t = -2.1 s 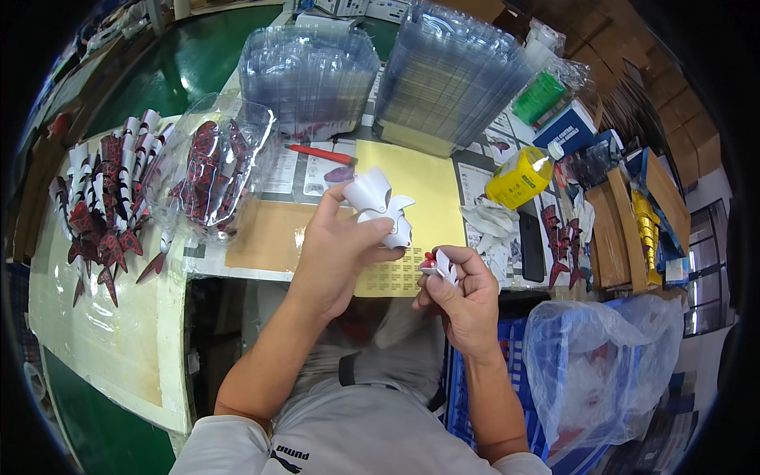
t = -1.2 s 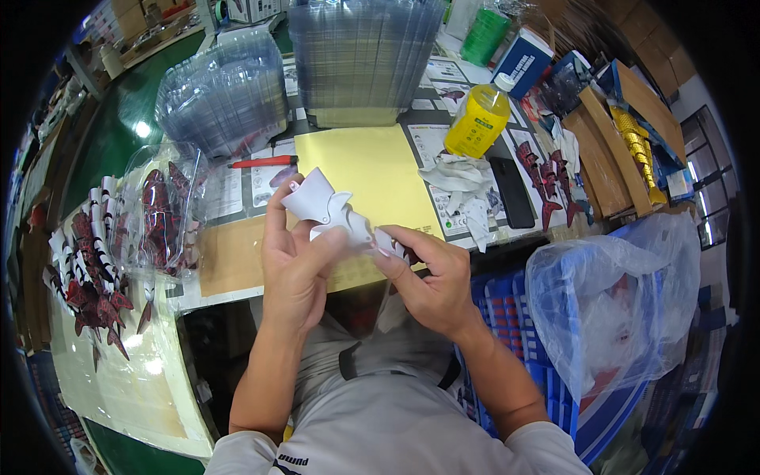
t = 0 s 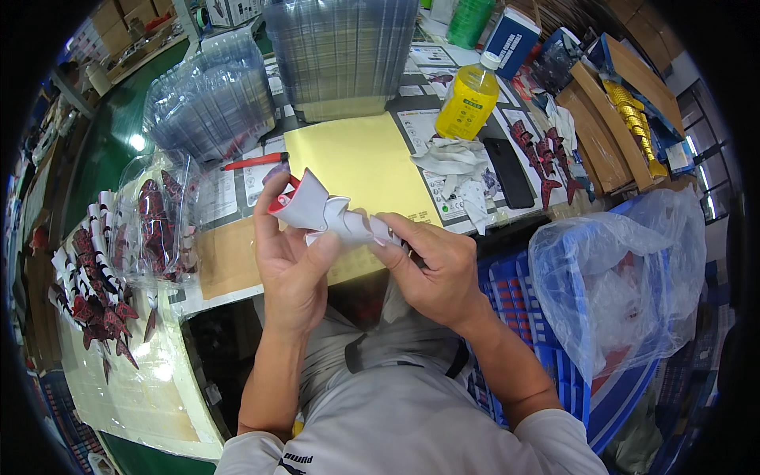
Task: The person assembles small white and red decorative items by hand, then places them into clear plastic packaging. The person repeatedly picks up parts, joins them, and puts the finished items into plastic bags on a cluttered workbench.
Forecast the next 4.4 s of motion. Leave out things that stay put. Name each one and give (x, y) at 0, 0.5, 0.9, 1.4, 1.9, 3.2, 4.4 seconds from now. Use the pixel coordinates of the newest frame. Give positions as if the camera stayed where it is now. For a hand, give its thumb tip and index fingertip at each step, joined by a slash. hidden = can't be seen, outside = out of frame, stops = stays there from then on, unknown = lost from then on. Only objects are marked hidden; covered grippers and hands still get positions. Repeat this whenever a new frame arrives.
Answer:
white finned shark segment: (318, 210) (311, 218) (335, 256) (303, 231) (36, 286) (70, 300) hidden
red and white shark tail end: (387, 234) (390, 242) (399, 223) (375, 185) (83, 286) (96, 339) hidden
left hand: (330, 231)/(281, 175) (306, 232)/(285, 185) (334, 280)/(335, 250) (300, 246)/(311, 212) unknown
right hand: (380, 246)/(383, 216) (384, 252)/(389, 225) (400, 232)/(395, 203) (490, 186)/(477, 183) (459, 194)/(446, 196) (504, 198)/(509, 193) (529, 340)/(535, 334)

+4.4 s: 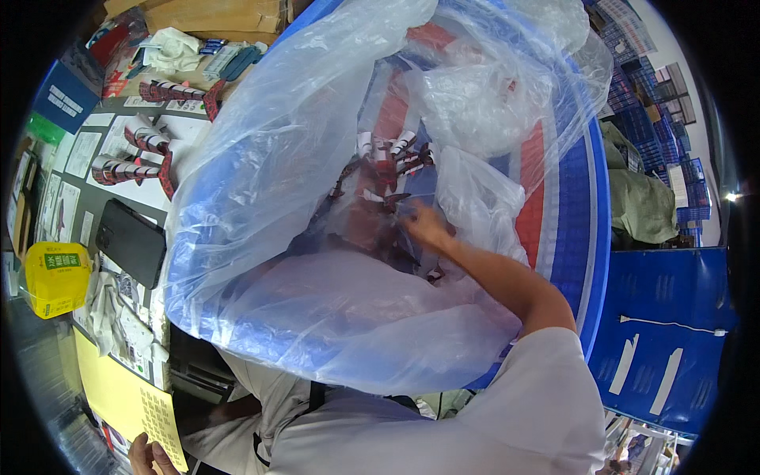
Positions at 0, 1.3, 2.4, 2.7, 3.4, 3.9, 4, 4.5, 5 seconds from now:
white finned shark segment: hidden hidden (107, 390) (104, 408) (120, 398) (148, 407) (143, 405) (149, 402) (150, 406)
red and white shark tail end: hidden hidden (199, 259) (188, 298) (176, 258) (162, 230) (167, 247) (189, 290) (199, 291)
left hand: (152, 443)/(141, 435) (149, 419)/(146, 415) (108, 435)/(100, 379) (105, 452)/(95, 430) (115, 459)/(95, 422) outside/(116, 436) (143, 470)/(115, 432) (121, 459)/(117, 438) (132, 464)/(119, 442)
right hand: (402, 222)/(406, 206) (393, 220)/(391, 198) (134, 444)/(103, 437) (147, 473)/(109, 455) (83, 446)/(87, 426) (87, 442)/(88, 424) (93, 445)/(91, 421) (108, 435)/(110, 419) (133, 447)/(123, 427)

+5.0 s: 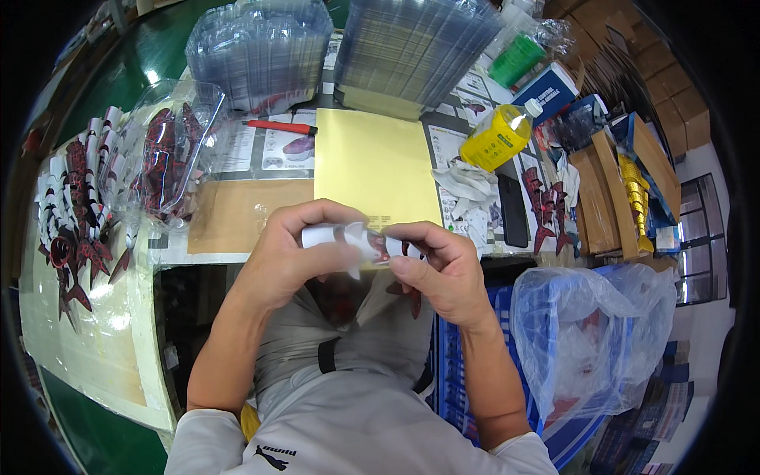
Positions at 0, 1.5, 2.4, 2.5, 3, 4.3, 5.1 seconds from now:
white finned shark segment: (338, 242) (351, 263) (307, 193) (269, 187) (33, 153) hidden hidden
red and white shark tail end: (405, 254) (418, 248) (404, 201) (323, 230) (44, 213) hidden hidden
left hand: (352, 252)/(358, 223) (341, 287)/(341, 266) (308, 233)/(307, 173) (275, 225)/(270, 135) (37, 147)/(41, 130) outside (115, 466)/(104, 468)
right hand: (395, 263)/(388, 237) (431, 232)/(417, 203) (530, 251)/(517, 249) (520, 253)/(514, 239) (478, 261)/(472, 253) (328, 283)/(314, 278) (331, 312)/(322, 307)

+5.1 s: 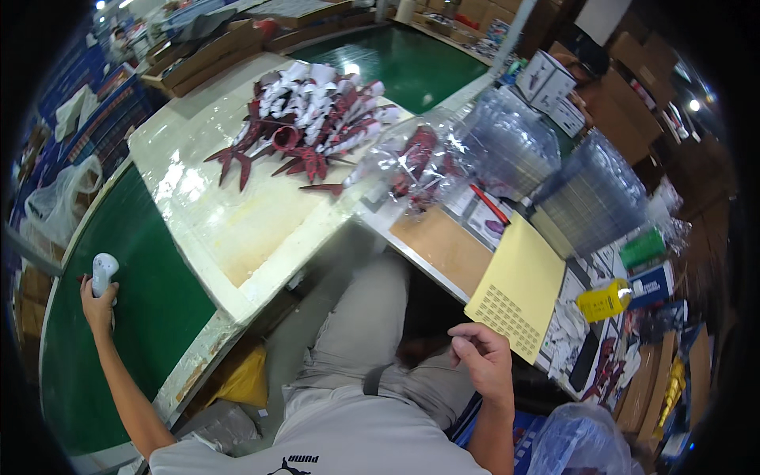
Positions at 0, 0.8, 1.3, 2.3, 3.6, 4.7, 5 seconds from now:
white remote controller: (103, 275) (341, 250) (410, 271) (430, 282) (464, 142) (447, 23) (441, 40)
clear tray with red toy shark: (418, 163) (418, 163) (418, 163) (418, 163) (418, 165) (427, 51) (429, 58)
left hand: (112, 286)/(99, 274) (324, 270)/(314, 228) (375, 246)/(397, 246) (432, 306)/(446, 260) (405, 193)/(358, 179) (407, 53)/(398, 55) (420, 52)/(389, 68)
right hand: (457, 341)/(452, 334) (454, 317)/(450, 297) (410, 294)/(421, 267) (455, 285)/(461, 254) (463, 126)/(462, 111) (573, 153)/(573, 136) (558, 169)/(561, 153)

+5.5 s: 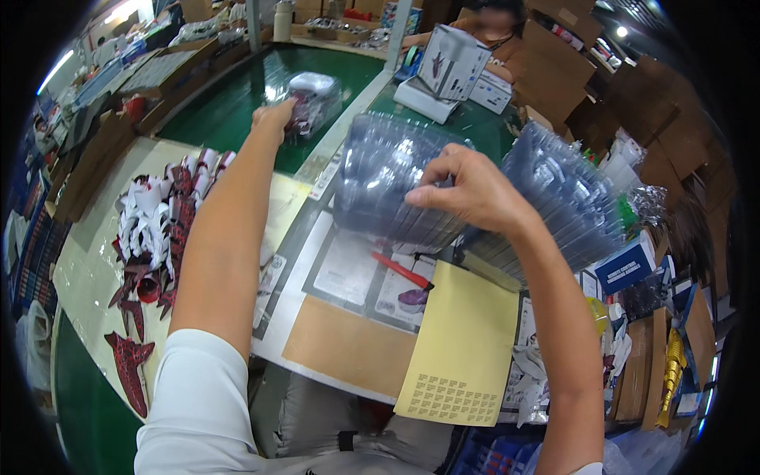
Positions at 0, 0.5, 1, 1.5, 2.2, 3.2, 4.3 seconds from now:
red and white shark body: (129, 369) (129, 369) (128, 363) (263, 442) (383, 437) (410, 420) (410, 427)
empty clear plastic tray: (401, 148) (391, 156) (437, 71) (342, 316) (347, 303) stops
left hand: (293, 101)/(269, 118) (136, 214)/(129, 170) (139, 387)/(114, 366) (219, 441)/(227, 413) (400, 458)/(394, 422) (425, 444)/(416, 405) (422, 456)/(420, 408)
right hand: (412, 204)/(430, 194) (421, 188)/(435, 178) (513, 127)/(500, 118) (369, 358)/(363, 315) (470, 390)/(471, 383) (465, 378)/(469, 377) (431, 425)/(434, 422)

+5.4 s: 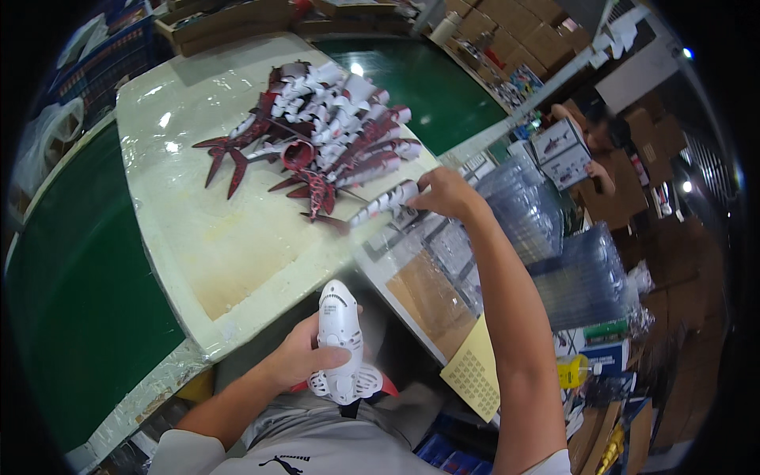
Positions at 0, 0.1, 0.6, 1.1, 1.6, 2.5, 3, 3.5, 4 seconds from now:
red and white shark body: (341, 342) (333, 341) (306, 284) (363, 300) (378, 308) (360, 311) (394, 393) (377, 396) (417, 357)
assembled red and white shark tail: (382, 204) (380, 205) (527, 317) (421, 351) (416, 351) (392, 169) (428, 365) (426, 379) (456, 390)
left hand: (348, 357)/(356, 309) (339, 353)/(347, 306) (269, 256)/(315, 249) (337, 301)/(363, 257) (377, 327)/(368, 264) (391, 345)/(375, 265) (408, 423)/(431, 353) (406, 424)/(419, 370) (425, 309)/(448, 322)
right hand: (418, 197)/(422, 187) (404, 201)/(405, 190) (542, 312)/(533, 258) (418, 371)/(427, 336) (426, 372)/(436, 348) (541, 375)/(526, 368) (468, 392)/(469, 363) (449, 389)/(440, 369) (457, 380)/(438, 362)

